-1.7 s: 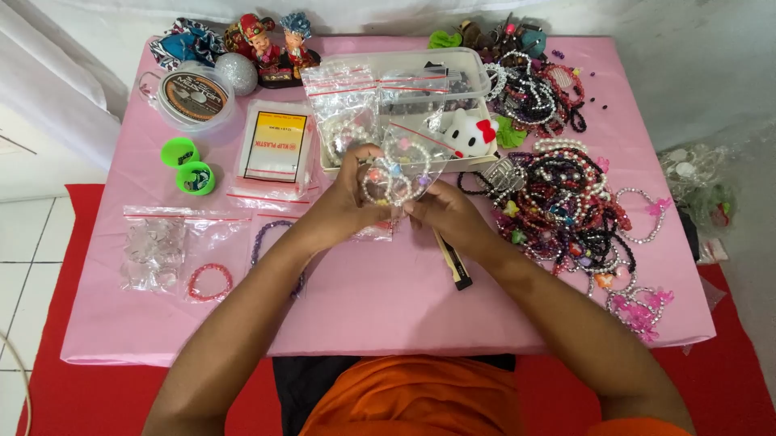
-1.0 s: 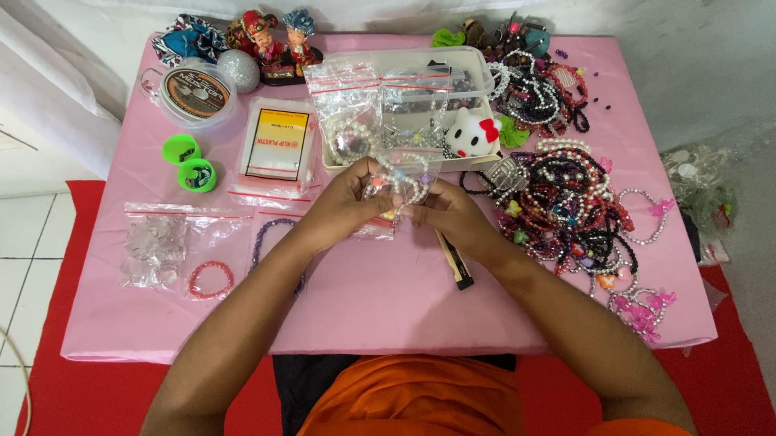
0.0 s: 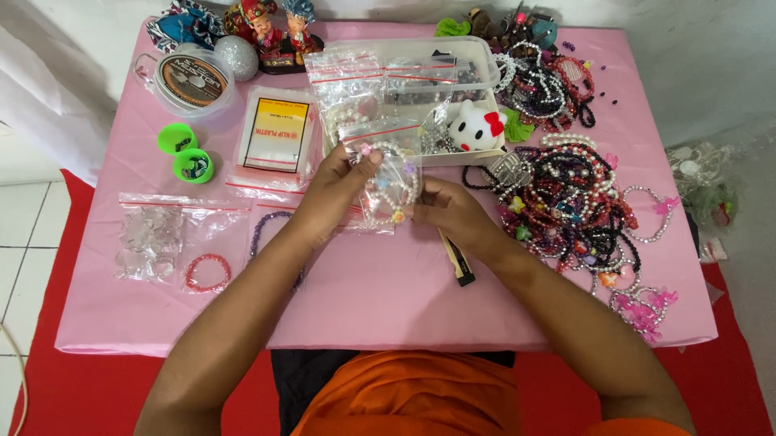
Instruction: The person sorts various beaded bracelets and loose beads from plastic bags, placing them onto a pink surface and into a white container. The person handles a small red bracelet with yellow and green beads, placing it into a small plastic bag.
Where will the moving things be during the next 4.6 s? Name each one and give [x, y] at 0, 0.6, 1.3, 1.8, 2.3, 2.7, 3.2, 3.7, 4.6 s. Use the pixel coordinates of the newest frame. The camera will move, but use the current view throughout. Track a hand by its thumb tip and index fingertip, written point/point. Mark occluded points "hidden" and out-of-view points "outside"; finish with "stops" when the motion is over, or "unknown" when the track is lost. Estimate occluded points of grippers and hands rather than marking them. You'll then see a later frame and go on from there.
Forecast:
zip bag with white pearl bracelet: [387, 179] [388, 176] [393, 179] [384, 177] [393, 116] [353, 101] [352, 123] [352, 115] [414, 38]
left hand: [377, 154]/[381, 153] [372, 150]/[375, 139] [383, 167]/[385, 155] [370, 146]/[374, 136] [378, 157]/[373, 125] [320, 120]/[321, 107] [328, 141]/[325, 127] [331, 141]/[321, 127] [333, 103]/[307, 74]
right hand: [400, 206]/[399, 194] [403, 201]/[401, 193] [413, 194]/[411, 188] [409, 222]/[412, 230] [421, 142]/[416, 129] [383, 105]/[377, 90] [369, 122]/[373, 120] [371, 147]/[372, 122] [421, 57]/[422, 55]

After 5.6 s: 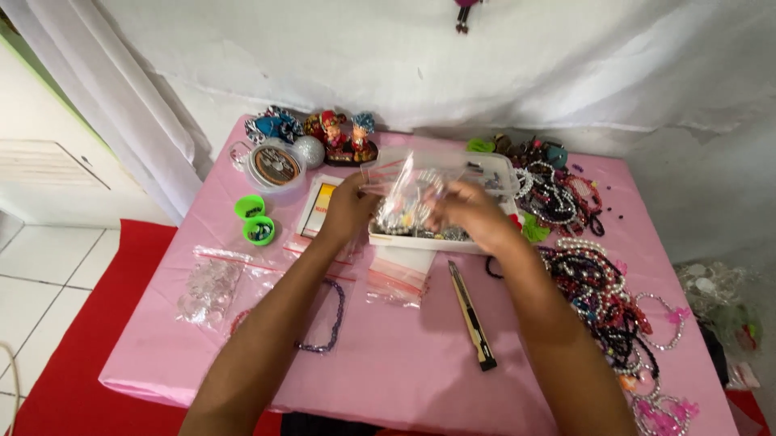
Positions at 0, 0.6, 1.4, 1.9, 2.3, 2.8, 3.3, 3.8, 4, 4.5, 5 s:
zip bag with white pearl bracelet: [413, 197] [396, 197] [399, 201] [402, 201] [402, 200] [398, 203] [398, 203] [397, 200] [397, 200] [397, 199] [399, 209]
left hand: [386, 192]/[385, 183] [380, 191]/[382, 173] [367, 194]/[381, 170] [394, 187]/[368, 154] [391, 181]/[363, 155] [379, 183]/[367, 177] [383, 182]/[369, 172] [396, 189]/[373, 152] [397, 186]/[368, 144] [397, 224]/[366, 157] [392, 189]/[346, 142]
right hand: [429, 204]/[429, 197] [402, 221]/[406, 210] [415, 210]/[417, 207] [421, 203]/[434, 172] [418, 205]/[433, 180] [412, 211]/[419, 210] [417, 208]/[420, 197] [413, 209]/[431, 167] [416, 210]/[434, 165] [421, 232]/[407, 239] [460, 216]/[440, 207]

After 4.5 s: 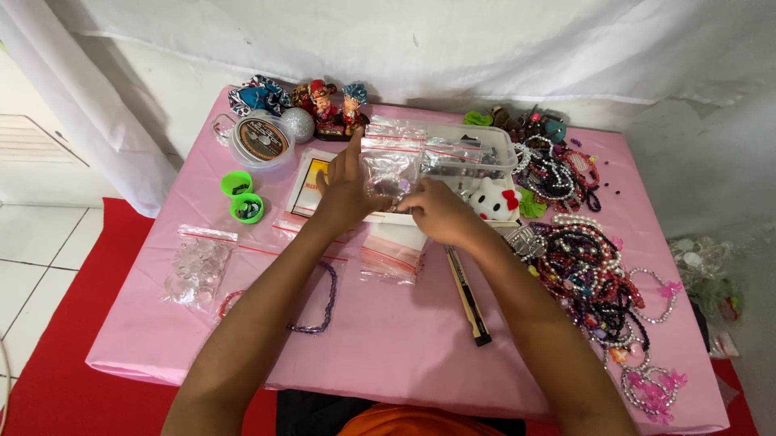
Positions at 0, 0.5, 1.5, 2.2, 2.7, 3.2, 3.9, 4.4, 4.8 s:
empty clear zip bag with red strip: hidden hidden [398, 261] [451, 219] [440, 224] [420, 330] [447, 363] [426, 357] [424, 356]
left hand: [391, 201]/[358, 131] [386, 165]/[336, 113] [386, 200]/[393, 193] [419, 240]/[424, 232] [406, 245]/[413, 241] [365, 308]/[356, 287] [416, 360]/[410, 360] [431, 389]/[424, 391] [399, 355]/[409, 350]
right hand: [416, 209]/[402, 217] [457, 192]/[437, 184] [413, 258]/[419, 265] [492, 225]/[478, 224] [468, 230]/[461, 228] [454, 344]/[457, 344] [457, 350]/[467, 370] [429, 383]/[404, 345] [436, 382]/[417, 369]

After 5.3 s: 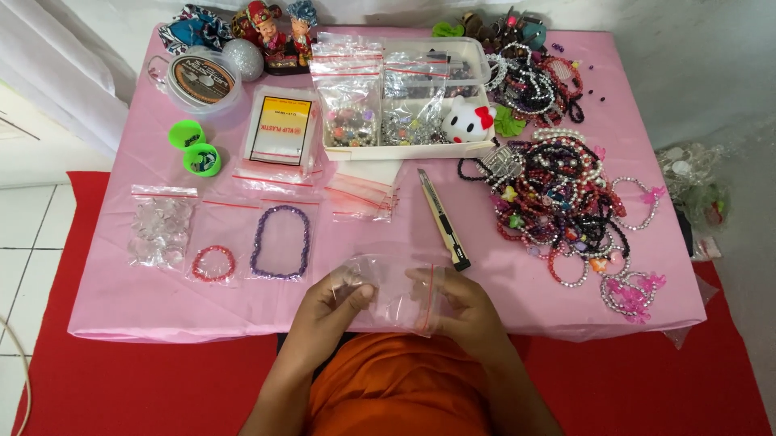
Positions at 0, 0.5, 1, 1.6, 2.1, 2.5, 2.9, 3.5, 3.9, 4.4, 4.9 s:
empty clear zip bag with red strip: [390, 294] [394, 290] [384, 286] [372, 246] stops
tangled bunch of beaded bracelets: [555, 176] [555, 176] [555, 176] [555, 176] [561, 166] [648, 124] [617, 147] [552, 161] [582, 165] [698, 102] [607, 146]
left hand: [369, 288]/[371, 295] [368, 285]/[357, 306] [342, 273]/[331, 294] [329, 248]/[320, 228] [390, 256]/[392, 231] [530, 198]/[533, 191] [529, 193]/[540, 189] [537, 209]/[547, 199] [545, 228]/[560, 201] [535, 224]/[548, 201] [536, 223]/[548, 203]
right hand: [415, 320]/[411, 275] [415, 317]/[416, 262] [425, 321]/[413, 269] [504, 238]/[505, 218] [550, 212]/[548, 175] [660, 145]/[679, 92] [635, 175]/[636, 130] [561, 160]/[572, 141] [575, 157]/[576, 159] [737, 82]/[720, 70] [635, 127]/[616, 115]

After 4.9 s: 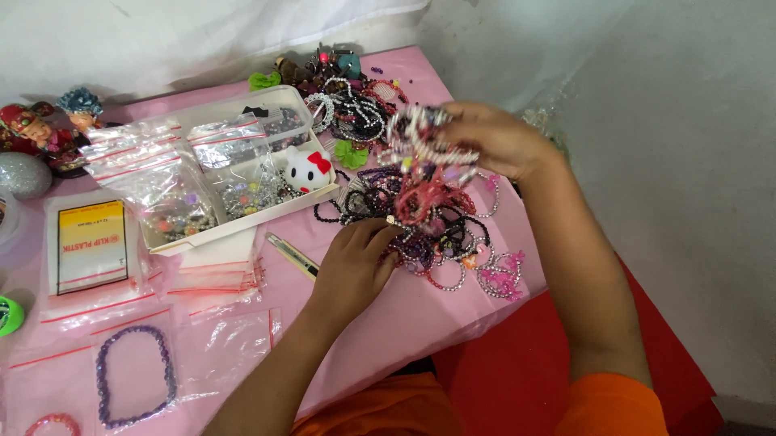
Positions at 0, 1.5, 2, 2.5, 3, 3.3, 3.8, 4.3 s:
tangled bunch of beaded bracelets: [427, 163] [405, 185] stops
red bracelet with yellow and green beads: hidden [428, 196] [430, 181] [452, 140] [404, 183] [349, 193] [270, 259] [267, 261]
left hand: [396, 251]/[399, 229] [393, 253]/[397, 229] [393, 254]/[396, 231] [389, 248]/[391, 224] [361, 232]/[385, 236] [248, 227]/[274, 230] [162, 266]/[192, 257] [174, 282]/[201, 273]
right hand: [439, 143]/[423, 135] [434, 197]/[434, 197] [444, 159]/[438, 151] [480, 64]/[484, 73] [445, 111]/[439, 115] [439, 125]/[432, 133] [351, 192]/[334, 191] [345, 196]/[327, 197]

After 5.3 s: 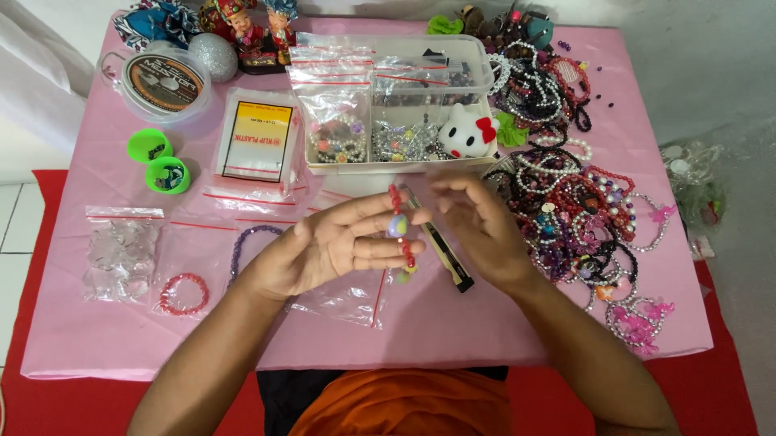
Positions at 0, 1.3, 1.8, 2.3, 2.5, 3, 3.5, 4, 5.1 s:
red bracelet with yellow and green beads: [401, 230] [402, 222] [402, 240] [386, 239] [383, 244] [426, 237] [428, 238] [408, 250] [401, 254]
left hand: [295, 225]/[403, 196] [295, 166]/[385, 158] [374, 241]/[419, 218] [365, 195]/[402, 183] [374, 218]/[405, 212] [391, 272]/[418, 261] [395, 275]/[422, 263] [401, 231]/[417, 228] [397, 231]/[404, 221]
right hand: [442, 205]/[434, 184] [446, 261]/[416, 270] [419, 255]/[393, 261] [390, 271]/[376, 289] [401, 245]/[371, 228] [471, 191]/[427, 181] [468, 201]/[429, 193] [439, 243]/[420, 257] [434, 218]/[434, 210]

